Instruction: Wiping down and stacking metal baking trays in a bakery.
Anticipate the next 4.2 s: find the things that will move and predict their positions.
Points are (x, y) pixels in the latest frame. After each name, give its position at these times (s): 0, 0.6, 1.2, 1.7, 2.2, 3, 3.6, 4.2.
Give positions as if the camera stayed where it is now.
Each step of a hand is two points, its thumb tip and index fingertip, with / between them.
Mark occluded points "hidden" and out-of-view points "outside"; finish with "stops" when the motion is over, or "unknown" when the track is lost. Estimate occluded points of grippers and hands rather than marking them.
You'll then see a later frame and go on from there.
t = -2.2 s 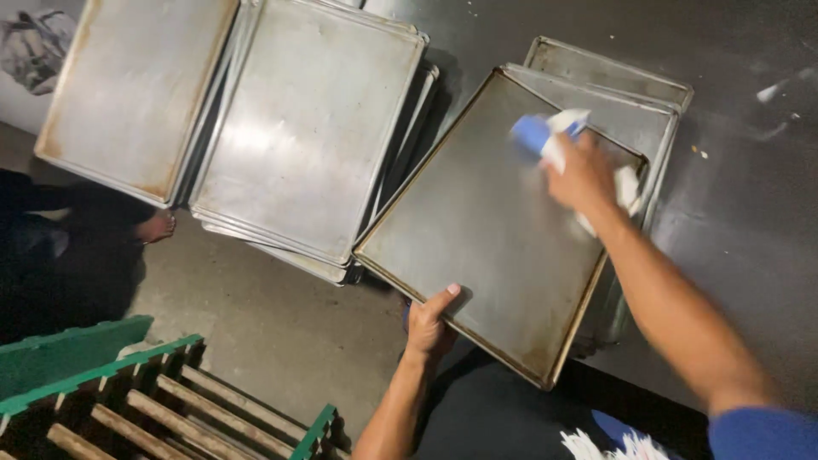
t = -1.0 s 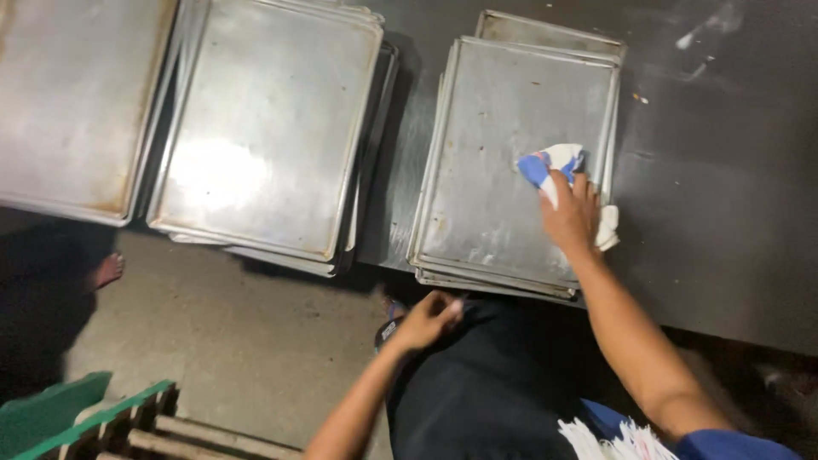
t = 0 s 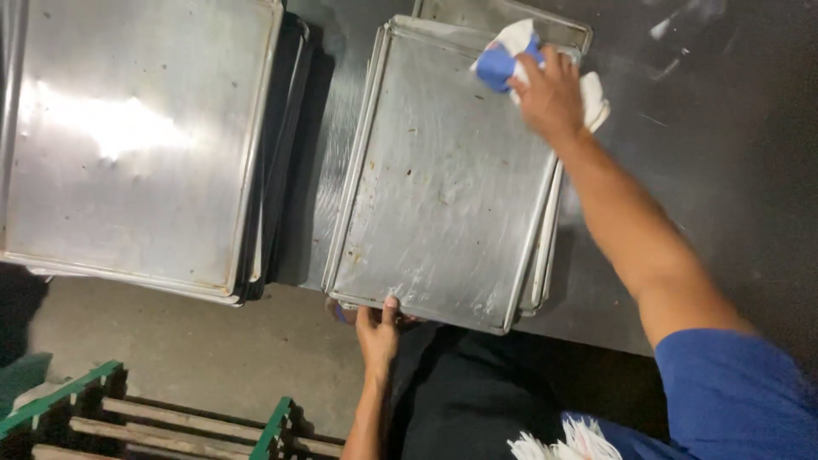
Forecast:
blue and white cloth: (527, 66) (404, 281) (435, 29) (383, 127) (396, 311) (589, 89) (408, 254) hidden
metal baking tray: (445, 176) (455, 156) (460, 171) (461, 150) (465, 159) (478, 165) (475, 167) (469, 168)
left hand: (390, 295)/(389, 291) (393, 283)/(388, 277) (394, 288)/(393, 285) (396, 279)/(395, 283) (389, 294)/(386, 280) (399, 284)/(390, 274) (397, 291)/(385, 277) (388, 285)/(381, 277)
right hand: (508, 83)/(517, 57) (408, 308)/(386, 281) (408, 36)/(406, 5) (372, 145)/(370, 116) (393, 326)/(393, 299) (570, 102)/(588, 75) (419, 269)/(387, 250) unknown

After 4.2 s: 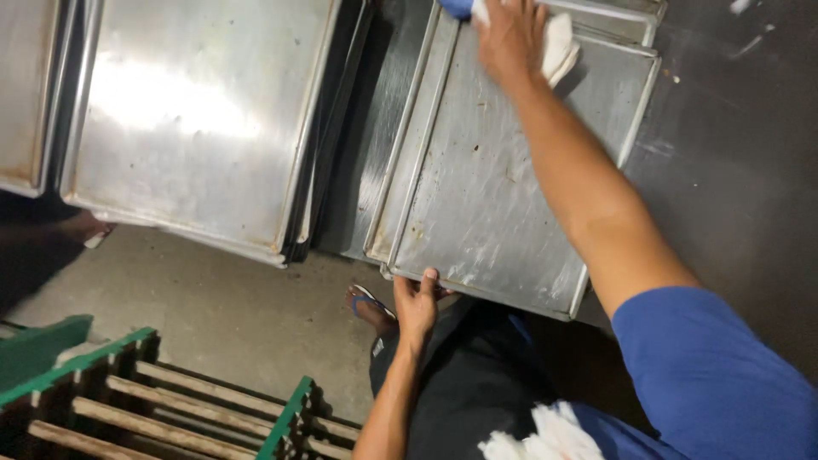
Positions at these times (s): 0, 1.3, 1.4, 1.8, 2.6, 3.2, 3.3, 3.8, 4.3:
blue and white cloth: hidden (617, 22) (602, 30) (478, 270) (693, 249) (540, 112) (569, 54) (504, 159) (433, 219)
metal baking tray: (521, 160) (524, 156) (521, 156) (522, 170) (530, 121) (477, 193) (468, 189) (474, 188) (486, 214)
left hand: (430, 268)/(422, 259) (422, 267)/(405, 257) (423, 267)/(405, 256) (410, 279)/(396, 269) (503, 262)/(498, 259) (461, 310)/(472, 323) (458, 313)/(468, 323) (465, 308)/(465, 285) (486, 349)/(494, 349)

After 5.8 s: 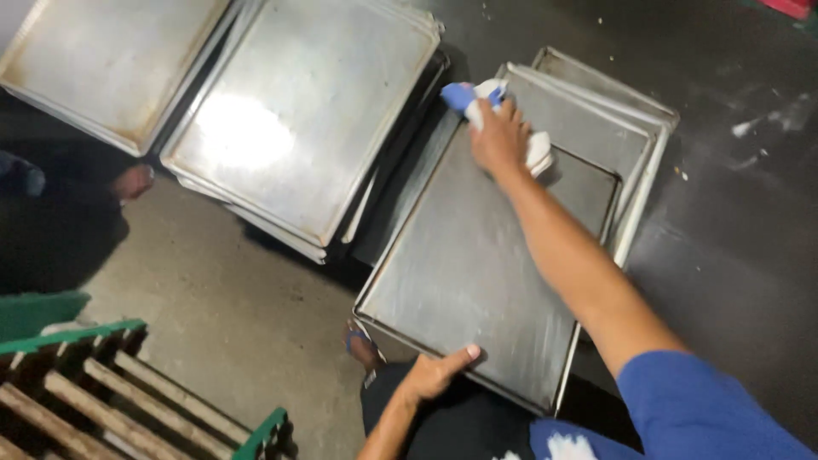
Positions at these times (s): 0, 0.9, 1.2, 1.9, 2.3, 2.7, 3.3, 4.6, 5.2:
blue and white cloth: (486, 109) (571, 144) (610, 274) (590, 277) (665, 257) (545, 240) (524, 202) (481, 196) (518, 133)
metal baking tray: (492, 262) (470, 242) (468, 208) (380, 161) (319, 119) stops
metal baking tray: (588, 134) (588, 134) (588, 134) (588, 134) (588, 134) (522, 214) (521, 190) (522, 189) (523, 197)
left hand: (474, 348)/(472, 336) (449, 328)/(455, 326) (471, 339)/(475, 328) (347, 269)/(376, 260) (314, 267)/(325, 229) (455, 292)/(453, 296) (449, 290)/(452, 288) (462, 289)/(464, 294) (461, 290)/(462, 299)
right hand: (472, 129)/(480, 100) (545, 166)/(561, 138) (598, 292)/(593, 265) (595, 265)/(596, 249) (648, 245)/(677, 229) (528, 263)/(537, 237) (530, 222)/(523, 206) (487, 219)/(474, 190) (500, 155)/(506, 129)

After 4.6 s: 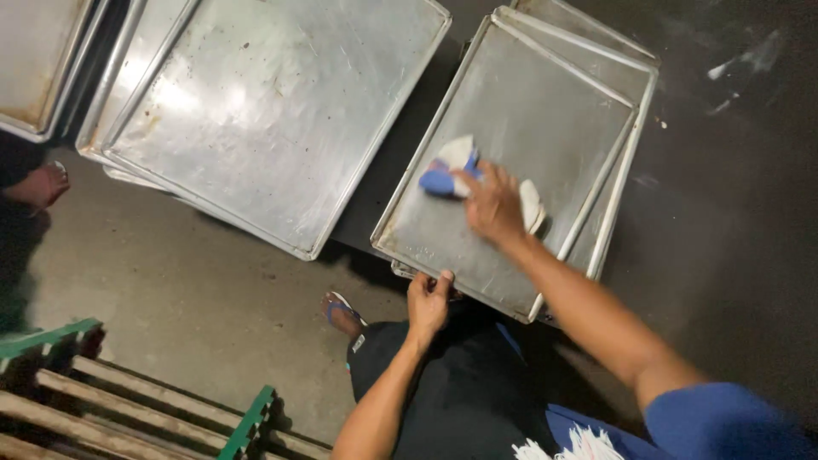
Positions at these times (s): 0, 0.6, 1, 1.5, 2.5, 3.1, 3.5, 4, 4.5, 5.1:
blue and white cloth: (463, 176) (497, 104) (427, 214) (495, 22) (534, 320) (641, 95) (493, 219) (571, 41) (492, 281) (727, 295)
metal baking tray: (505, 166) (508, 175) (514, 174) (503, 164) (518, 177) (542, 156) (528, 156) (522, 159) (537, 183) (605, 226)
left hand: (448, 271)/(450, 276) (446, 273)/(447, 281) (454, 275)/(455, 286) (447, 261)/(448, 267) (453, 281)/(455, 277) (457, 267)/(449, 278) (454, 269)/(448, 278) (451, 270)/(445, 274) (449, 299)/(447, 296) (501, 312)/(536, 285)
right hand: (470, 200)/(455, 170) (480, 129)/(485, 100) (433, 235)/(419, 201) (480, 30)/(489, 1) (517, 332)/(513, 305) (622, 102)/(638, 88) (496, 236)/(496, 206) (549, 49)/(564, 23) (488, 295)/(488, 266) (735, 285)/(742, 272)

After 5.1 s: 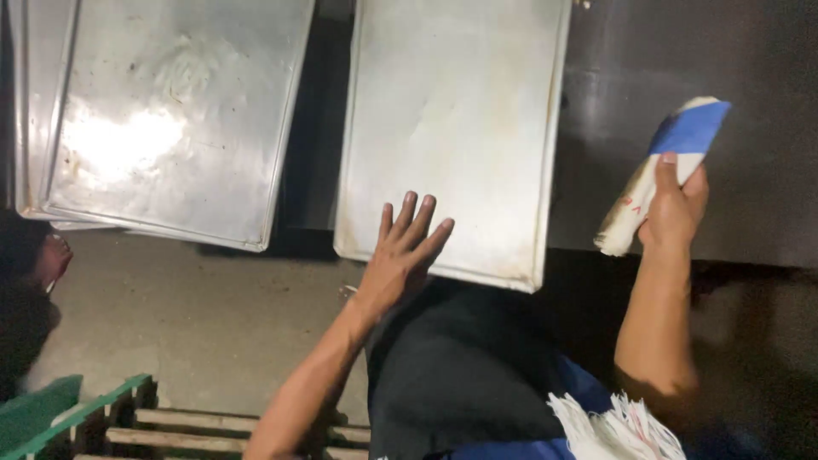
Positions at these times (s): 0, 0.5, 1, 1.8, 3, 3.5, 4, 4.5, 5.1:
blue and white cloth: (665, 166) (403, 214) (455, 107) (418, 153) (370, 117) (323, 170) outside (399, 235) outside
metal baking tray: (450, 128) (410, 108) (429, 132) (431, 139) (407, 160) (412, 160) (400, 158) (417, 139) (411, 142)
left hand: (428, 252)/(446, 214) (368, 211)/(381, 198) (419, 241)/(435, 247) (437, 257)/(439, 234) (408, 267)/(407, 244) (421, 274)/(425, 260) (412, 266)/(418, 249) (404, 274)/(413, 236) (412, 263)/(416, 259)
right hand: (667, 153)/(675, 137) (416, 243)/(396, 210) (463, 133)/(449, 110) (418, 190)/(406, 146) (371, 149)/(361, 112) (351, 176)/(314, 160) (348, 29)/outside (410, 265)/(386, 228) (474, 1)/outside

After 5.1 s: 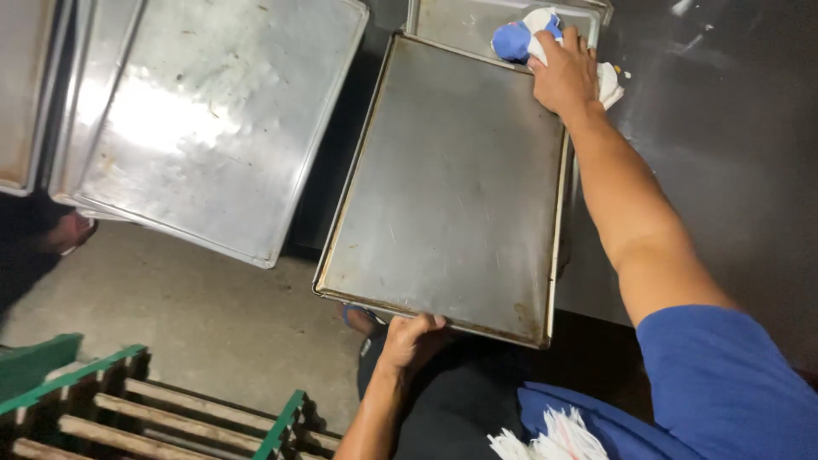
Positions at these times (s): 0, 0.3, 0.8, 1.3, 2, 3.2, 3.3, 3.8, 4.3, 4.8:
blue and white cloth: (543, 46) (520, 107) (647, 312) (575, 280) (520, 182) (448, 238) (437, 253) (580, 61) (534, 88) (416, 216)
metal baking tray: (447, 192) (455, 193) (315, 200) (258, 141) (221, 89) (180, 101) stops
metal baking tray: (473, 26) (473, 26) (473, 26) (473, 26) (473, 26) (478, 156) (485, 164) (494, 162) stops
left hand: (435, 319)/(439, 315) (449, 303)/(453, 293) (300, 392)/(300, 378) (237, 277)/(252, 241) (327, 102)/(308, 66) (421, 261)/(421, 255) (422, 263)/(420, 251) (433, 262)/(434, 262) (437, 253)/(439, 260) (436, 266)/(442, 266)
right hand: (532, 64)/(537, 37) (509, 144)/(513, 104) (634, 305)/(650, 299) (567, 265)/(574, 260) (505, 201)/(515, 174) (454, 263)/(446, 230) (446, 282)/(430, 249) (573, 95)/(562, 66) (508, 116)/(522, 79) (421, 237)/(406, 205)

